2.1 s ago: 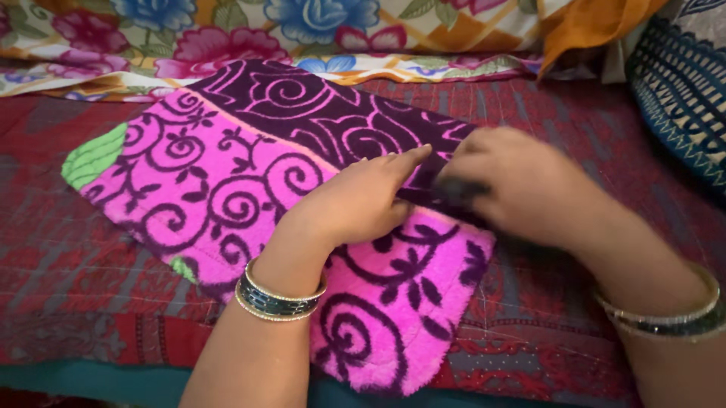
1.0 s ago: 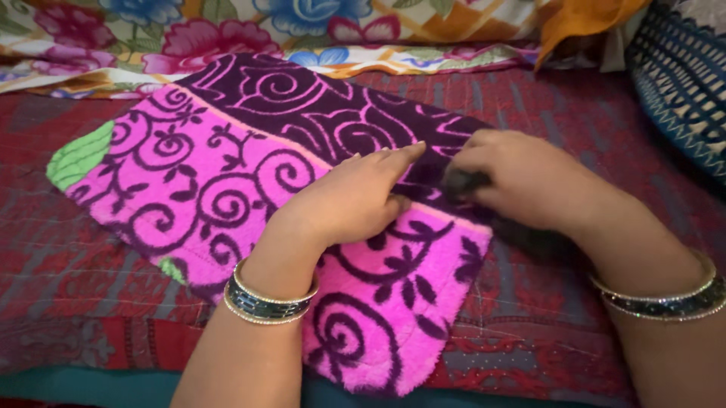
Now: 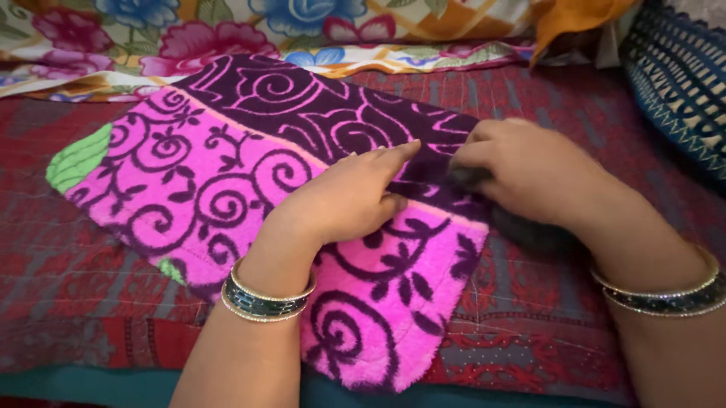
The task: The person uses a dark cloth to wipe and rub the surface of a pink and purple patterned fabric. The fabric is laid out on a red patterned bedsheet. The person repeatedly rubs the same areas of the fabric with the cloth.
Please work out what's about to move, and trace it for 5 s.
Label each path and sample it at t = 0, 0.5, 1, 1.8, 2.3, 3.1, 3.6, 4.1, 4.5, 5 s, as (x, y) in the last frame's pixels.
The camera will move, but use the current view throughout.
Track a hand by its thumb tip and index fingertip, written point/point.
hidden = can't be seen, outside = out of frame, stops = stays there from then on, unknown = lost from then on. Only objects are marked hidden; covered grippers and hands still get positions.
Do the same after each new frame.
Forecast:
dark cloth: (472, 180) (468, 184) (458, 196) (514, 225) (508, 223) (502, 221) (523, 223) (515, 231) (524, 232) (524, 219)
left hand: (399, 203)/(413, 138) (401, 204)/(414, 140) (403, 204)/(415, 139) (401, 208)/(413, 143) (384, 171)/(372, 110) (372, 167)/(357, 141) (551, 386)/(560, 317) outside/(570, 380) (453, 110)/(441, 98) (410, 182)/(408, 151)
right hand: (470, 192)/(449, 175) (465, 201)/(445, 182) (462, 215)/(437, 199) (471, 195)/(454, 178) (466, 191)/(449, 163) (458, 191)/(445, 169) (474, 188)/(460, 168) (456, 198)/(446, 175) (467, 205)/(456, 186) (471, 180)/(452, 157)

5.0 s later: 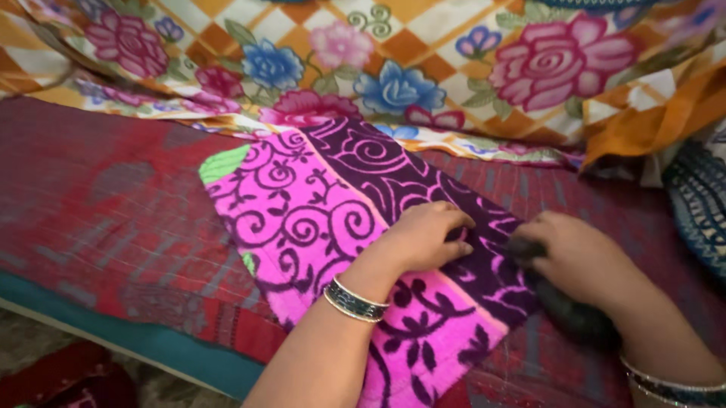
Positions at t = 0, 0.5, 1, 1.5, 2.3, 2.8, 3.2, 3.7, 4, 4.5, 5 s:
dark cloth: (565, 308) (587, 303) (592, 306) (554, 307) (500, 240) (485, 252) (486, 252) (469, 275) (496, 246) (478, 256) (468, 280)
left hand: (468, 251)/(470, 225) (469, 258)/(472, 229) (475, 262)/(475, 228) (467, 247)/(475, 231) (459, 223)/(464, 198) (457, 218)/(465, 194) (460, 217)/(467, 191) (464, 221)/(472, 193) stops
right hand: (521, 262)/(507, 239) (560, 253)/(548, 231) (556, 262)/(537, 244) (518, 275)/(504, 259) (499, 249)/(488, 232) (485, 263)/(463, 224) (495, 263)/(481, 248) (474, 288)/(460, 269) (494, 252)/(485, 234) (479, 271)/(469, 251) (470, 296)/(459, 285)

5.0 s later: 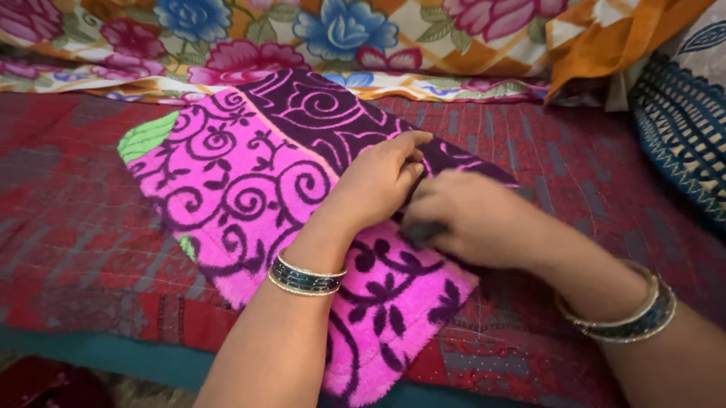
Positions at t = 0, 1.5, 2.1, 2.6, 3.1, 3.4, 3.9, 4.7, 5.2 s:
dark cloth: (425, 231) (441, 207) (462, 188) (461, 189) (446, 196) (470, 181) (466, 190) (518, 235) (527, 235)
left hand: (415, 167)/(426, 138) (419, 173)/(429, 142) (420, 170)/(431, 137) (423, 171)/(434, 137) (423, 175)/(434, 139) (424, 178)/(435, 139) (423, 183)/(436, 142) (427, 186)/(436, 145) (432, 184)/(439, 142)
right hand: (429, 248)/(417, 237) (441, 220)/(431, 208) (465, 193)/(448, 176) (469, 194)/(453, 176) (455, 200)/(440, 182) (477, 182)/(463, 163) (471, 194)/(460, 179) (483, 197)/(466, 171) (494, 189)/(482, 168)

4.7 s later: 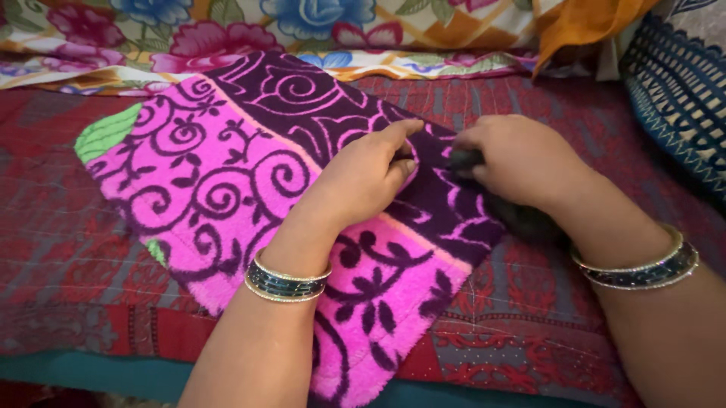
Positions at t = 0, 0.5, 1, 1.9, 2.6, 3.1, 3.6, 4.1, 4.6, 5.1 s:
dark cloth: (510, 212) (520, 211) (522, 207) (508, 209) (430, 193) (430, 190) (445, 176) (449, 174) (455, 172) (455, 173)
right hand: (473, 174)/(454, 147) (484, 165)/(470, 142) (490, 158)/(470, 132) (477, 160)/(465, 139) (441, 204)/(423, 190) (441, 202)/(424, 192) (453, 189)/(433, 173) (458, 185)/(442, 175) (463, 185)/(444, 163) (464, 184)/(447, 162)

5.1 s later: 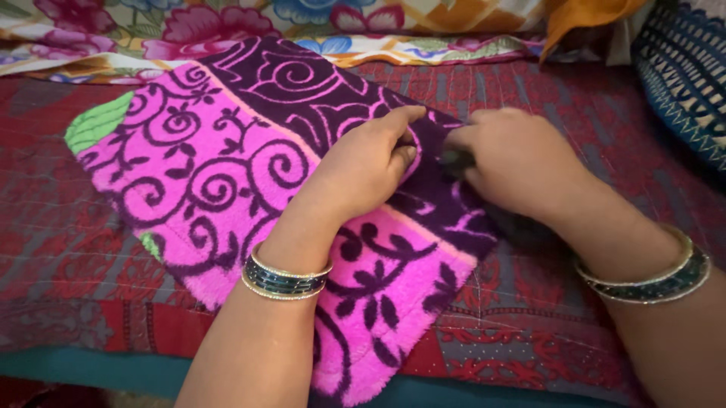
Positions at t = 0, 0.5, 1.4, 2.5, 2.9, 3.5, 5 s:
dark cloth: (458, 162) (458, 165) (499, 223) (515, 215) (552, 205) (553, 206) (387, 305)
pink and purple patterned fabric: (285, 175) (285, 175) (285, 175) (285, 175) (285, 175) (285, 175) (305, 162)
left hand: (411, 148)/(422, 105) (411, 150)/(422, 105) (408, 149)/(419, 104) (405, 146)/(416, 102) (404, 144)/(413, 99) (414, 136)/(423, 86) (348, 199)/(360, 152)
right hand: (468, 173)/(449, 151) (465, 177)/(447, 156) (457, 178)/(441, 159) (466, 169)/(449, 147) (491, 168)/(491, 139) (498, 158)/(492, 124) (383, 316)/(358, 293)

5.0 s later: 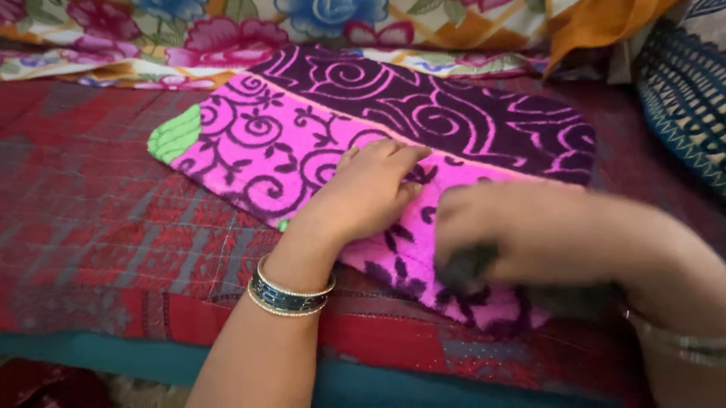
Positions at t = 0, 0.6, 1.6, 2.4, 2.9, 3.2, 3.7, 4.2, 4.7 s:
dark cloth: (476, 267) (453, 273) (429, 221) (413, 258) (418, 234) (414, 281) (418, 267) (415, 264) (418, 256)
left hand: (417, 190)/(424, 151) (415, 187)/(424, 148) (409, 174)/(413, 136) stops
right hand: (474, 277)/(447, 261) (453, 289)/(437, 278) (431, 238)/(415, 219) (417, 271)/(398, 254) (423, 249)/(408, 231) (421, 285)/(401, 273) (426, 275)/(406, 260) (417, 276)/(405, 261) (415, 272)/(405, 257)

